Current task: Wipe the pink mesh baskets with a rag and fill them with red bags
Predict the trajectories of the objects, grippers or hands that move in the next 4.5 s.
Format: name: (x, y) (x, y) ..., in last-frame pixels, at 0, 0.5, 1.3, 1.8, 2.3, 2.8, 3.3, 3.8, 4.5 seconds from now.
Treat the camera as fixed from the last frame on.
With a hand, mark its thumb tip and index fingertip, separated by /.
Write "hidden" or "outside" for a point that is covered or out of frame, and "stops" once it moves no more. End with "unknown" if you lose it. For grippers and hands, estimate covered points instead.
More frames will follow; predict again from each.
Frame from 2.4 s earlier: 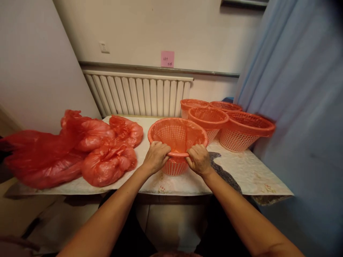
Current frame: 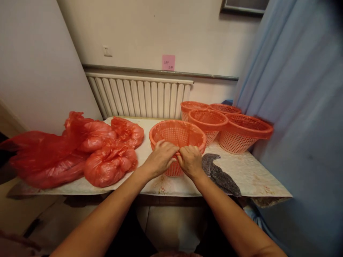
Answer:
left hand: (175, 157)/(178, 150) (162, 151)/(165, 152) (176, 159)/(174, 159) (172, 160)/(171, 158) (172, 161)/(173, 156) (171, 162)/(173, 157) (168, 159)/(168, 156) (168, 158)/(168, 156) (178, 161)/(176, 159)
right hand: (178, 153)/(181, 156) (192, 154)/(195, 156) (176, 159)/(181, 159) (181, 160)/(186, 161) (182, 160)/(188, 161) (183, 160)/(189, 161) (187, 159)/(192, 160) (190, 160)/(195, 160) (183, 159)/(189, 161)

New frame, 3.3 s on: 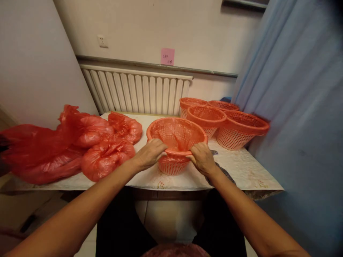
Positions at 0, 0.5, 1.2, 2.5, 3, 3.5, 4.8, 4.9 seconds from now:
left hand: (167, 154)/(168, 152) (168, 153)/(167, 151) (178, 156)/(176, 154) (178, 155)/(176, 153) (177, 156)/(175, 155) stops
right hand: (186, 155)/(191, 156) (189, 155)/(194, 155) (182, 155)/(188, 156) (181, 155)/(184, 154) (181, 156)/(184, 156) (180, 158)/(184, 157) stops

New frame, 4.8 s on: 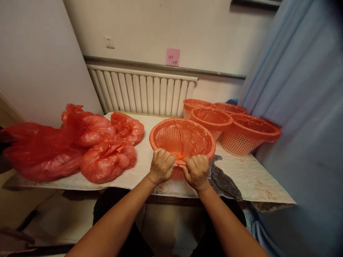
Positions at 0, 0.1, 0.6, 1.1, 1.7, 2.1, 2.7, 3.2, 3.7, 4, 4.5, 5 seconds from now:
pink mesh basket with red liner: (182, 147) (182, 147) (182, 147) (182, 147) (182, 147) (180, 146) (180, 146) (180, 145) (182, 147) (182, 147) (219, 132) (268, 152)
left hand: (177, 164)/(175, 161) (177, 164)/(175, 161) (177, 165)/(175, 162) (177, 165)/(175, 161) (177, 165)/(175, 162) (175, 161)/(173, 159) (170, 153)/(171, 155) (174, 156)/(174, 158) (177, 158)/(178, 156) (165, 156)/(168, 145) (162, 180)/(164, 179) (175, 177)/(177, 176)
right hand: (180, 165)/(185, 163) (181, 165)/(184, 163) (180, 165)/(184, 162) (180, 165)/(184, 163) (180, 166)/(184, 163) (192, 164)/(193, 158) (186, 158)/(191, 156) (184, 160)/(188, 157) (190, 160)/(194, 161) (195, 157)/(197, 160) (244, 147)/(245, 152) (281, 163)/(289, 171)

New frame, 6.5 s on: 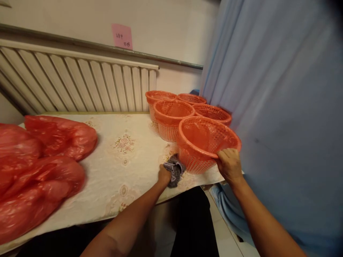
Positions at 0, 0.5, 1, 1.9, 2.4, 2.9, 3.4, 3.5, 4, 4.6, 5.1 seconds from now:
dark gray rag: (175, 170) (175, 173) (167, 173) (171, 174) (170, 174) (173, 173) stops
left hand: (173, 165)/(168, 166) (173, 172)/(172, 170) (157, 184)/(159, 177) (95, 206)/(100, 201) (95, 206)/(99, 201) (96, 205)/(99, 199) (96, 203)/(101, 195) (103, 195)/(101, 183) (113, 178)/(102, 156) (114, 180)/(106, 158) (115, 182)/(107, 161)
right hand: (215, 154)/(218, 159) (212, 160)/(213, 148) (167, 185)/(161, 177) (168, 190)/(163, 183) (167, 191)/(162, 185) (161, 182)/(157, 175) (163, 181)/(159, 174) (156, 181)/(153, 171) (144, 167)/(147, 147) (148, 168)/(151, 149) (148, 171)/(150, 151)

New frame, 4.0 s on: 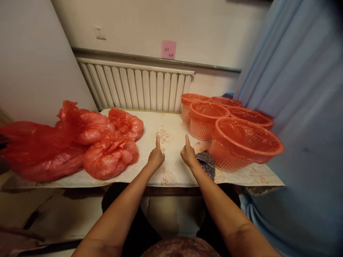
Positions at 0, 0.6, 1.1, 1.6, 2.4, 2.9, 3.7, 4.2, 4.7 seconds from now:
left hand: (162, 155)/(156, 137) (160, 157)/(156, 140) (160, 159)/(156, 143) (160, 161)/(156, 144) (161, 161)/(157, 145) (162, 161)/(158, 145) (166, 159)/(163, 144) (174, 165)/(175, 163) (175, 167)/(177, 165)
right hand: (185, 151)/(187, 136) (185, 154)/(188, 139) (185, 156)/(187, 141) (185, 158)/(187, 143) (185, 158)/(187, 144) (187, 157)/(188, 143) (188, 156)/(188, 144) (277, 145)/(291, 140) unknown

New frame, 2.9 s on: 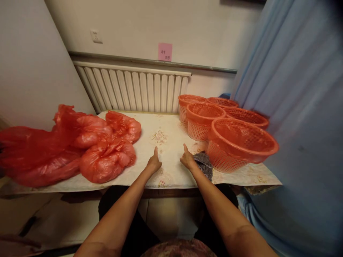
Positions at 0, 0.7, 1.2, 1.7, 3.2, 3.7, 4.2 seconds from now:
pink mesh basket with red liner: (238, 145) (238, 145) (238, 145) hidden (170, 144) stops
left hand: (159, 163)/(155, 147) (163, 161)/(160, 146) (171, 167)/(173, 164) (172, 169)/(174, 166) (152, 144)/(152, 149) (154, 145)/(154, 149) (152, 148)/(156, 147)
right hand: (184, 158)/(185, 144) (186, 157)/(185, 145) (271, 145)/(285, 140) unknown

